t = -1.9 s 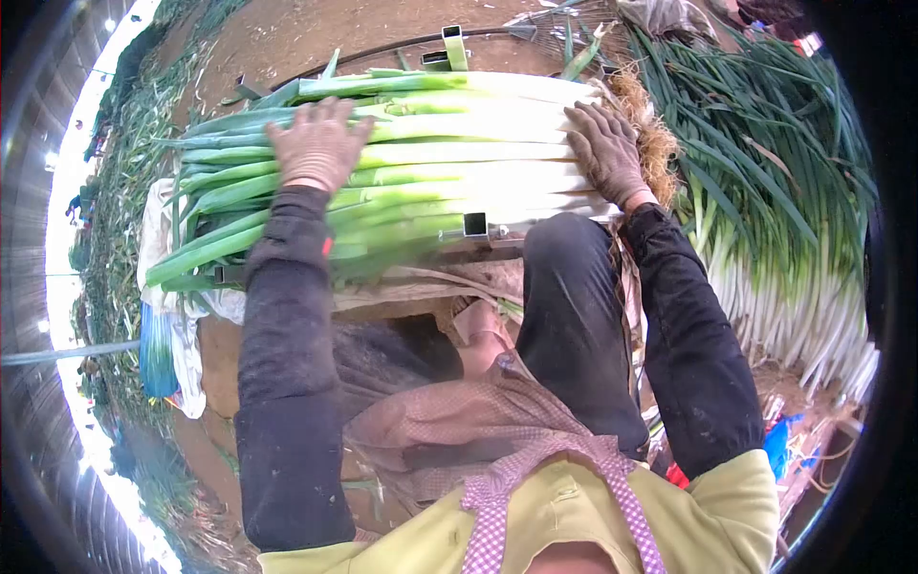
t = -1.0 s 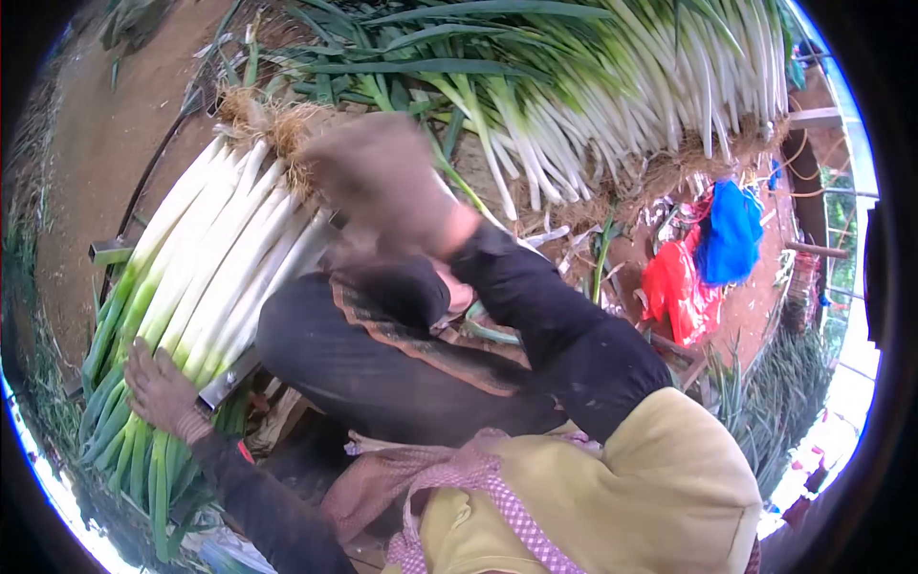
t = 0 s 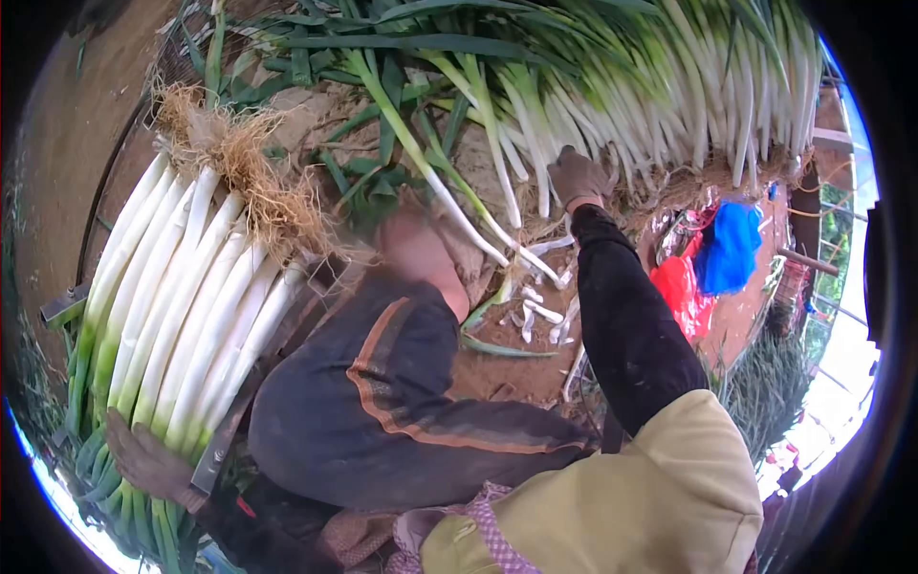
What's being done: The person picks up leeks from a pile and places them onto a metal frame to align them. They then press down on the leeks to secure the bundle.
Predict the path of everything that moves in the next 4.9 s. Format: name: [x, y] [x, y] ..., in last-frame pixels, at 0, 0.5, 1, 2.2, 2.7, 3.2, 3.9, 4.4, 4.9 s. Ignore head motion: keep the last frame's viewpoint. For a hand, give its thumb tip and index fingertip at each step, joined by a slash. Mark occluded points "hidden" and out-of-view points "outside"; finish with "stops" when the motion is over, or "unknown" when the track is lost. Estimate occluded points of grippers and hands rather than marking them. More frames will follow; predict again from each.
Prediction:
first small bunch of leeks: [534, 115] [530, 118] [526, 114] [637, 262] [771, 425] hidden [87, 407] [98, 353] [104, 373]
left hand: [134, 426]/[109, 410] [133, 424]/[109, 408] [134, 428]/[108, 411] [115, 425]/[94, 409] [763, 367]/[763, 342] unknown
right hand: [553, 167]/[567, 159] [515, 180]/[519, 167] [524, 159]/[544, 146] [666, 354]/[681, 341] [777, 466]/[805, 445] [757, 419]/[809, 394] [140, 306]/[104, 279] [154, 284]/[125, 264] [163, 256]/[128, 245]

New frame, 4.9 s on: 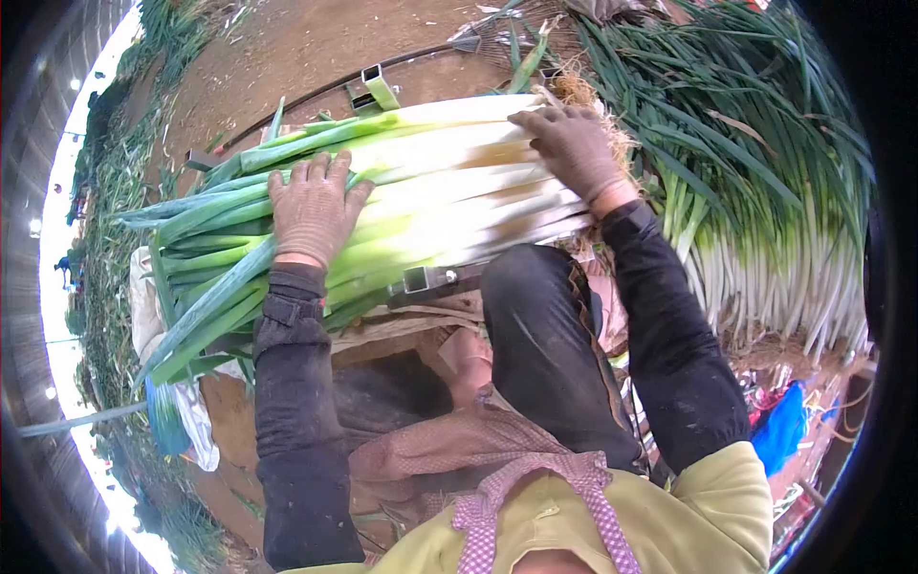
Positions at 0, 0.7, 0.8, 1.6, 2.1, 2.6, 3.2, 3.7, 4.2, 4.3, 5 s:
first small bunch of leeks: [384, 152] [382, 151] [379, 155] [368, 152] [397, 140] [400, 138] [404, 137] [361, 144] stops
left hand: [365, 186]/[341, 156] [342, 186]/[335, 163] [337, 191]/[335, 164] [315, 154]/[318, 141] [368, 164]/[347, 142] [371, 166]/[353, 142] [373, 160]/[349, 132] [365, 164]/[348, 137] [352, 163]/[340, 136] stops
right hand: [534, 142]/[518, 116] [486, 132]/[471, 124] [488, 146]/[476, 137] [488, 141]/[477, 132] [534, 124]/[532, 118] [538, 134]/[532, 127] [544, 120]/[541, 107] [634, 201]/[639, 188] [659, 286]/[672, 286] [653, 282]/[666, 281] [654, 261]/[676, 259]

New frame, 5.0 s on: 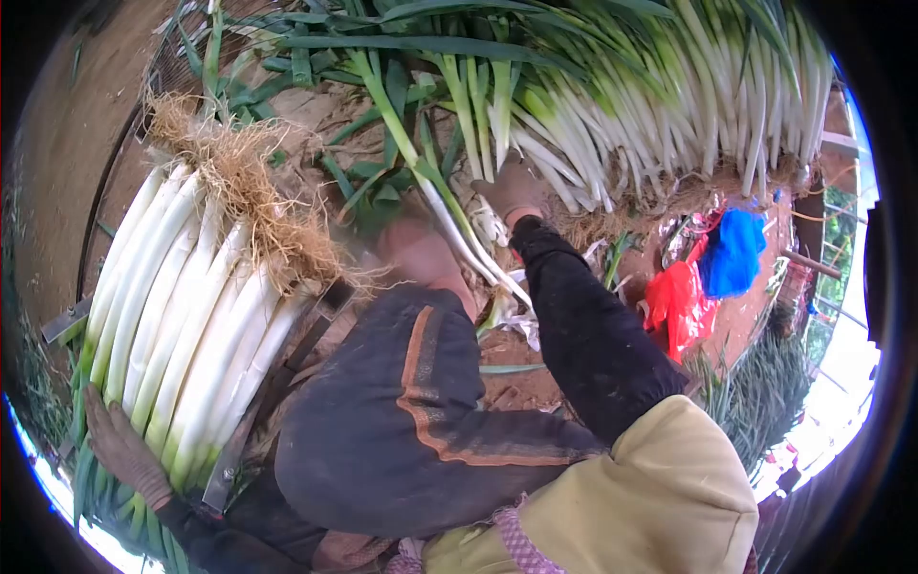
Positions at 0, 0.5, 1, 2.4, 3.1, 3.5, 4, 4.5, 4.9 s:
second small bunch of leeks: [502, 108] [561, 118] [543, 114] [566, 318] [738, 525] [469, 173] [446, 197] [488, 268] [555, 299]
right hand: [481, 180]/[511, 156] [580, 176]/[595, 141] [512, 160]/[520, 131] [677, 415]/[634, 409] outside/[732, 556] [637, 419]/[607, 400] [589, 364]/[568, 332] [571, 435]/[580, 375] [604, 475]/[628, 406]

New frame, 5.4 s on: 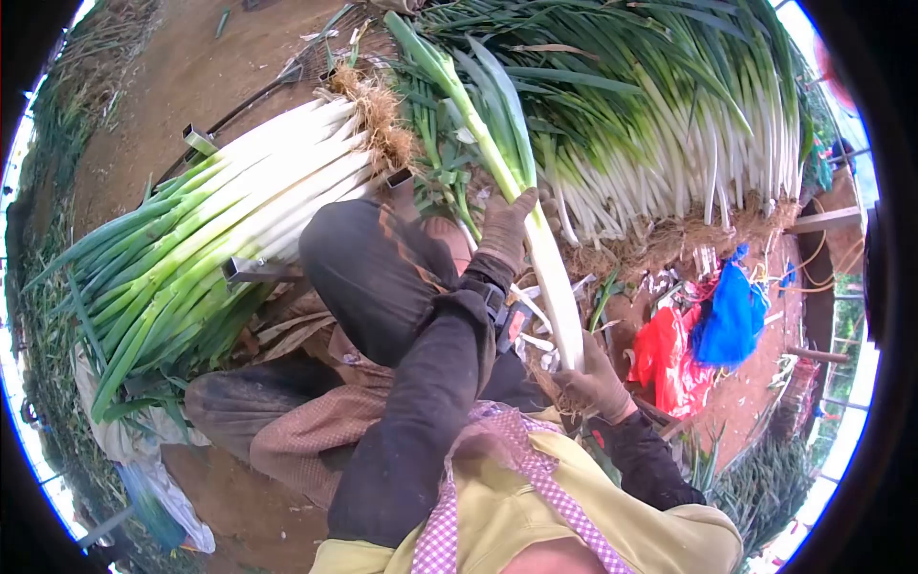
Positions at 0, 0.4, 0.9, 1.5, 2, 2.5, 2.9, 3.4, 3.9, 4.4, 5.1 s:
second small bunch of leeks: [516, 189] [504, 178] [241, 100] [169, 192] [144, 162] [181, 175] [192, 167] [186, 172] [167, 189] stops
left hand: [536, 188]/[535, 185] [537, 191]/[539, 194] [113, 96]/[140, 63] [153, 195]/[138, 182] [130, 186]/[121, 165] [169, 177]/[165, 178] [169, 174]/[162, 170] [187, 176]/[168, 168] [177, 201]/[159, 177] [109, 243]/[116, 237] [152, 165]/[154, 175]
right hand: [558, 374]/[568, 323] [566, 370]/[574, 317] [483, 268]/[472, 199] [285, 123]/[263, 115] [263, 110]/[254, 90] [273, 112]/[286, 100] [261, 121]/[265, 112] [242, 122]/[249, 108] [241, 148]/[239, 130] stops

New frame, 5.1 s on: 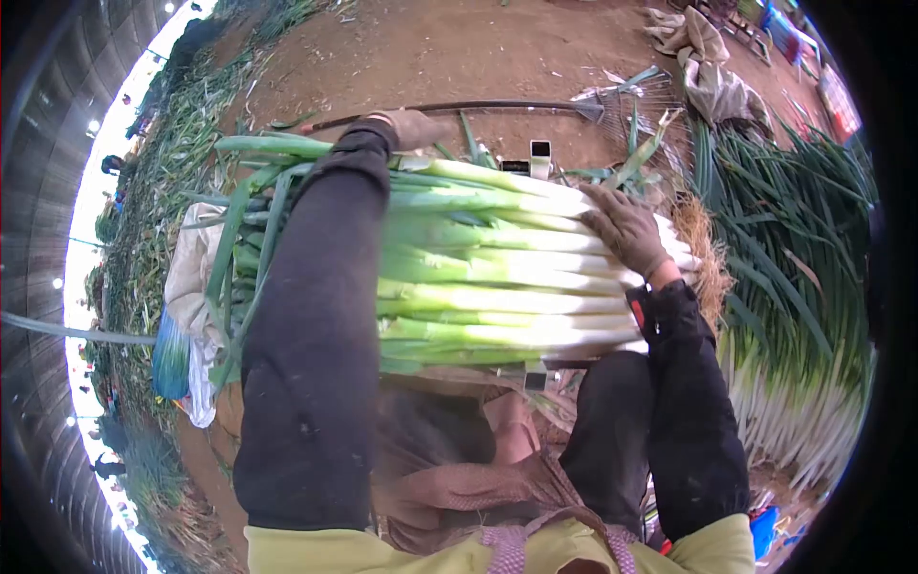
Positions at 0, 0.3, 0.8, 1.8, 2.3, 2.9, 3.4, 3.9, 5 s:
second small bunch of leeks: [445, 171] [435, 175] [438, 175] [485, 157] stops
left hand: [451, 134]/[435, 137] [439, 154]/[432, 150] [334, 179]/[316, 173] [491, 210]/[474, 164] [508, 293]/[499, 263] [513, 300]/[502, 290] [511, 291]/[501, 281] [521, 286]/[509, 282] [525, 290]/[512, 287]
right hand: [587, 217]/[588, 187] [588, 216]/[588, 186] [585, 218]/[587, 188] [659, 264]/[665, 254] [653, 290]/[655, 272] [633, 278]/[637, 263] [641, 262]/[641, 247] [639, 271]/[641, 259] [611, 299]/[626, 276]

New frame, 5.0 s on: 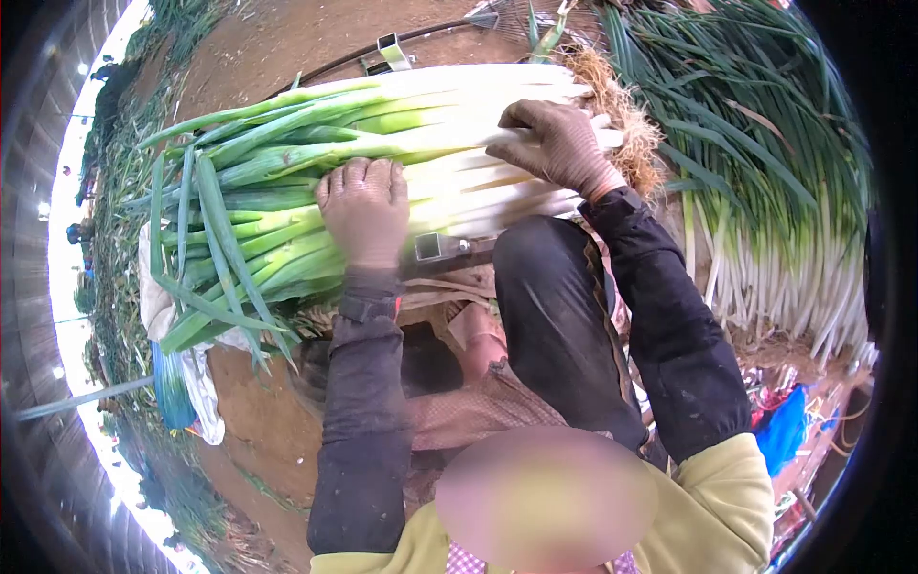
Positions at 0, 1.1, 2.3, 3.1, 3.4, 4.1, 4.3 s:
left hand: [400, 166]/[389, 169] [382, 167]/[363, 162] [367, 166]/[355, 154] [262, 186]/[234, 167] [145, 212]/[136, 221] [378, 161]/[361, 142] [377, 159]/[360, 141]
right hand: [492, 148]/[509, 125] [527, 140]/[529, 128] [588, 116]/[589, 105] [515, 137]/[518, 102] [513, 136]/[511, 105] [503, 84]/[502, 72] [488, 83]/[489, 69]

